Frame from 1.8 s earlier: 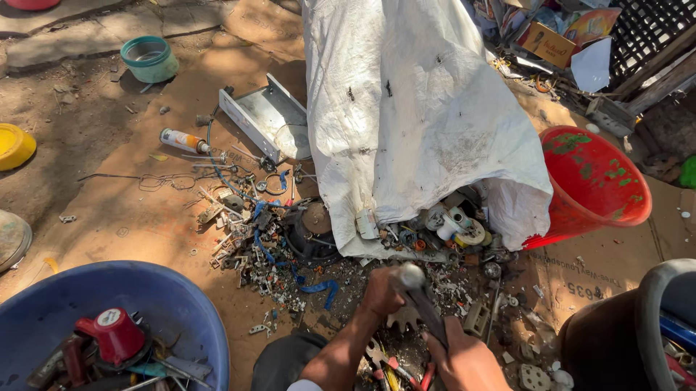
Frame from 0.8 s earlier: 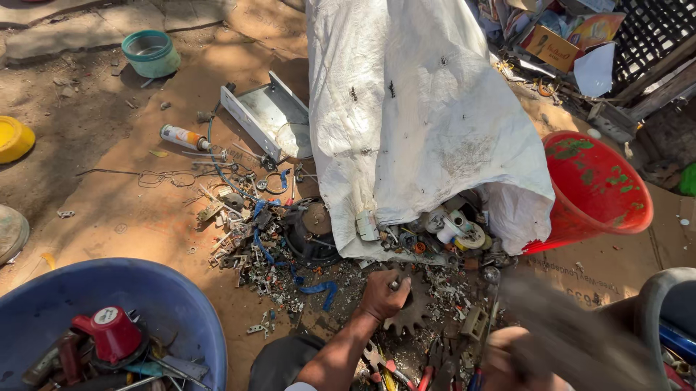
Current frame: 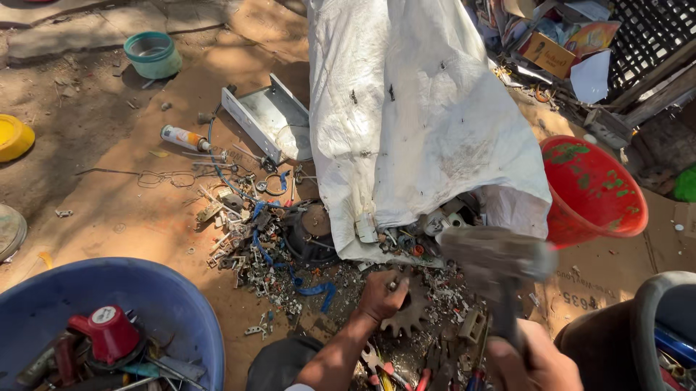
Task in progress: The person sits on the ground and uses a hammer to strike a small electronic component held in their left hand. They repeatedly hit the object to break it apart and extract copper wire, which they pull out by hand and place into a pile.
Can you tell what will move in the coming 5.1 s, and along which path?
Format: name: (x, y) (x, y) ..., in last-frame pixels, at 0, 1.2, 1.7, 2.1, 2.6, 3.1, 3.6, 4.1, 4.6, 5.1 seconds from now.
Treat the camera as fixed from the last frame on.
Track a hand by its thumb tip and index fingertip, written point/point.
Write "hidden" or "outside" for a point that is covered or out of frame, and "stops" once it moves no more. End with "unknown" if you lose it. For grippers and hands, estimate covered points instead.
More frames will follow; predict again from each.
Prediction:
steel hammer: (501, 285) (418, 357) (410, 380) (406, 388) stops
small motor rotor with copper windings: (394, 285) hidden hidden hidden hidden outside (443, 346) (439, 331) (432, 330) (423, 321)
left hand: (406, 280)/(394, 289) (366, 298)/(361, 294) (363, 304)/(350, 301) (368, 286)/(352, 274) (380, 286)/(369, 274) (431, 324)/(429, 316) (434, 335)/(443, 341) (429, 320)/(437, 331) (423, 319)/(429, 330) (417, 313)/(420, 320)
right hand: (482, 339)/(486, 331) outside outside outside outside outside (465, 358)/(456, 342) (452, 341)/(450, 334) (478, 334)/(470, 331) (480, 342)/(481, 323)

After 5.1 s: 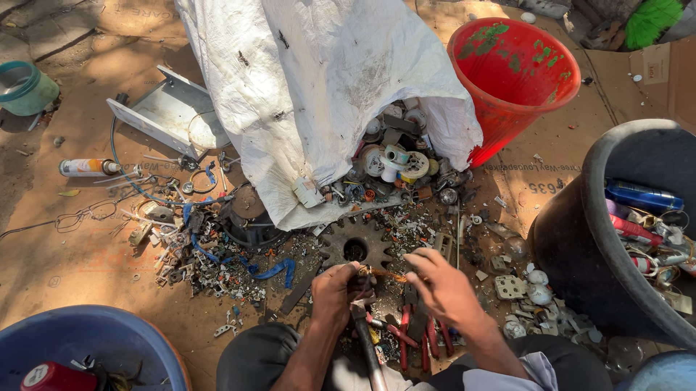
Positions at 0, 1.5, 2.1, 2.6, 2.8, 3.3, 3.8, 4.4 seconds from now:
small motor rotor with copper windings: (363, 273) (358, 278) (356, 282) (383, 284) (385, 283) (394, 283) (343, 271) (303, 260)
bundle of copper wire: (391, 277) (428, 263) (421, 282) (405, 321) (406, 325) (408, 310) (499, 251) (587, 238)
left hand: (355, 266)/(361, 272) (361, 271)/(366, 266) (356, 270)/(363, 268) (377, 285)/(371, 251) (384, 291)/(389, 269) (396, 288)/(399, 274) (347, 273)/(348, 256) (318, 265)/(321, 250)
right hand: (416, 276)/(413, 257) (422, 279)/(428, 248) (436, 251)/(419, 255) (405, 284)/(395, 286) (407, 283)/(400, 287) (423, 255)/(421, 272) (558, 233)/(555, 246) (657, 247)/(643, 239)

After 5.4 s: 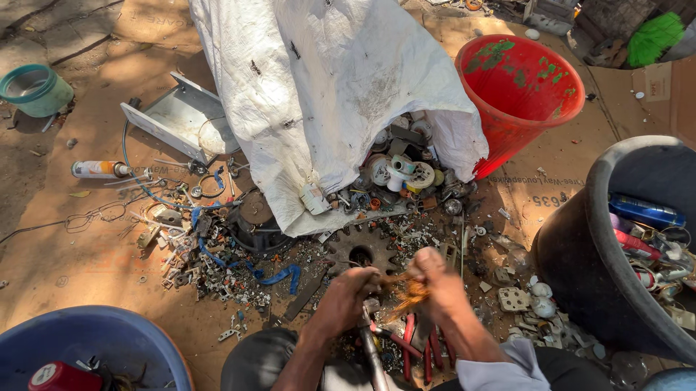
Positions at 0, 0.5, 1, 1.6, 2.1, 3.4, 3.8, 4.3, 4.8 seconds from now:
small motor rotor with copper windings: (373, 280) (348, 268) (373, 274) (335, 267) (363, 275) (336, 267) (364, 277) stops
bundle of copper wire: (411, 293) (525, 250) (390, 290) (449, 266) (410, 265) (505, 257) (449, 236) (387, 293) (407, 293)
left hand: (361, 281)/(368, 271) (346, 274)/(347, 256) (371, 280)/(372, 261) (340, 272)/(344, 258) (358, 283)/(361, 263) (341, 266)/(340, 255) (364, 284)/(363, 267) (368, 282)/(369, 267) (369, 283)/(370, 275)
right hand: (437, 244)/(434, 259) (534, 232)/(546, 224) (390, 275)/(387, 281) (469, 238)/(466, 243) (404, 268)/(411, 246) (558, 245)/(554, 239) (470, 227)/(464, 221) (386, 279)/(387, 279) (419, 275)/(415, 278)

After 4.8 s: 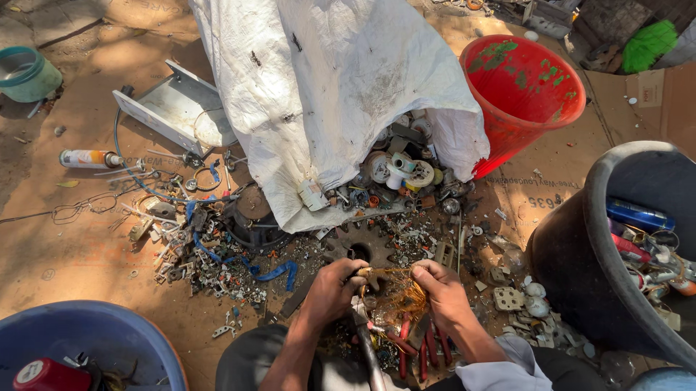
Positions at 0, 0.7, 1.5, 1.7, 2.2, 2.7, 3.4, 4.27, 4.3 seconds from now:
steel hammer: (364, 338) (364, 338) (366, 343) (375, 349) (440, 321) (393, 289) (376, 298) (402, 298) (389, 295)
small motor rotor with copper windings: (363, 273) (370, 280) (360, 271) (357, 262) (373, 281) (352, 280) (346, 280) (352, 275) (351, 275)
bundle of copper wire: (403, 291) (404, 283) (396, 289) (390, 286) (395, 301) (373, 309) (407, 282) stops
left hand: (367, 281)/(368, 272) (373, 288)/(369, 276) (355, 273)/(354, 267) (346, 263)/(346, 260) (371, 279)/(366, 287) (341, 285)/(343, 276) (337, 286)/(341, 279) stops
right hand: (416, 273)/(411, 276) (426, 285)/(425, 260) (363, 365)/(360, 351) (387, 375)/(389, 374) (433, 358)/(424, 322) (397, 312)/(405, 290) (386, 318)/(395, 297) stops

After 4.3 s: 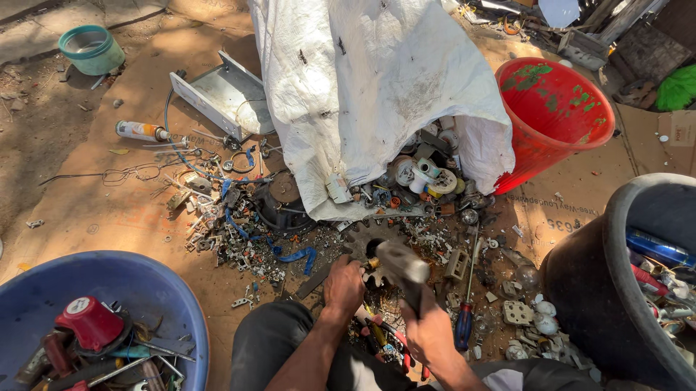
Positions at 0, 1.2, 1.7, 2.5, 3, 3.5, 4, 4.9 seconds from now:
steel hammer: (409, 280) (424, 283) (394, 282) (397, 279) (413, 276) (416, 275) (404, 280) (413, 287)
right hand: (405, 300)/(416, 286) (412, 299)/(420, 284) (402, 305)/(409, 292) (401, 300)/(409, 292) (408, 300)/(413, 287) (409, 297)/(414, 287) (404, 301)/(412, 287) (413, 316)/(415, 311)

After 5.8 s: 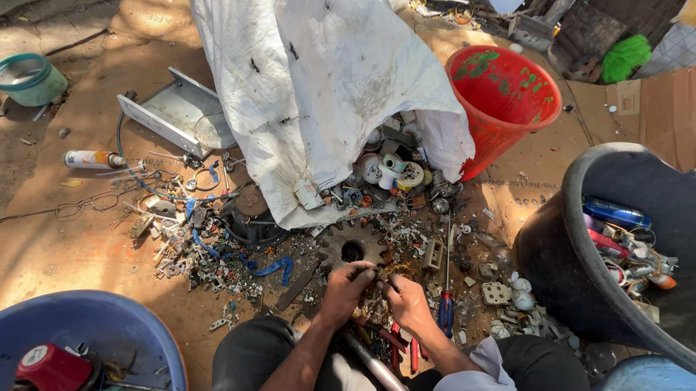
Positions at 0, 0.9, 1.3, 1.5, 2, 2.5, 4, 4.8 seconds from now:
small motor rotor with copper windings: (377, 275) (363, 266) (317, 248) (318, 250) (356, 267) (352, 253) (373, 270) (381, 274)
bundle of copper wire: (398, 273) (399, 259) (433, 263) (443, 268) (405, 259) (447, 247) stops
left hand: (371, 273)/(376, 272) (353, 259)/(358, 262) (307, 244)/(314, 245) (307, 243)/(314, 244) (356, 258)/(359, 256) (345, 250)/(352, 250) (361, 261)/(368, 263) (377, 275)/(380, 270)
right hand: (383, 286)/(382, 285) (429, 262)/(422, 270) (467, 265)/(466, 273) (479, 267)/(471, 266) (398, 277)/(414, 265) (378, 283)/(383, 270) (380, 286)/(379, 289) (383, 280)/(384, 267)

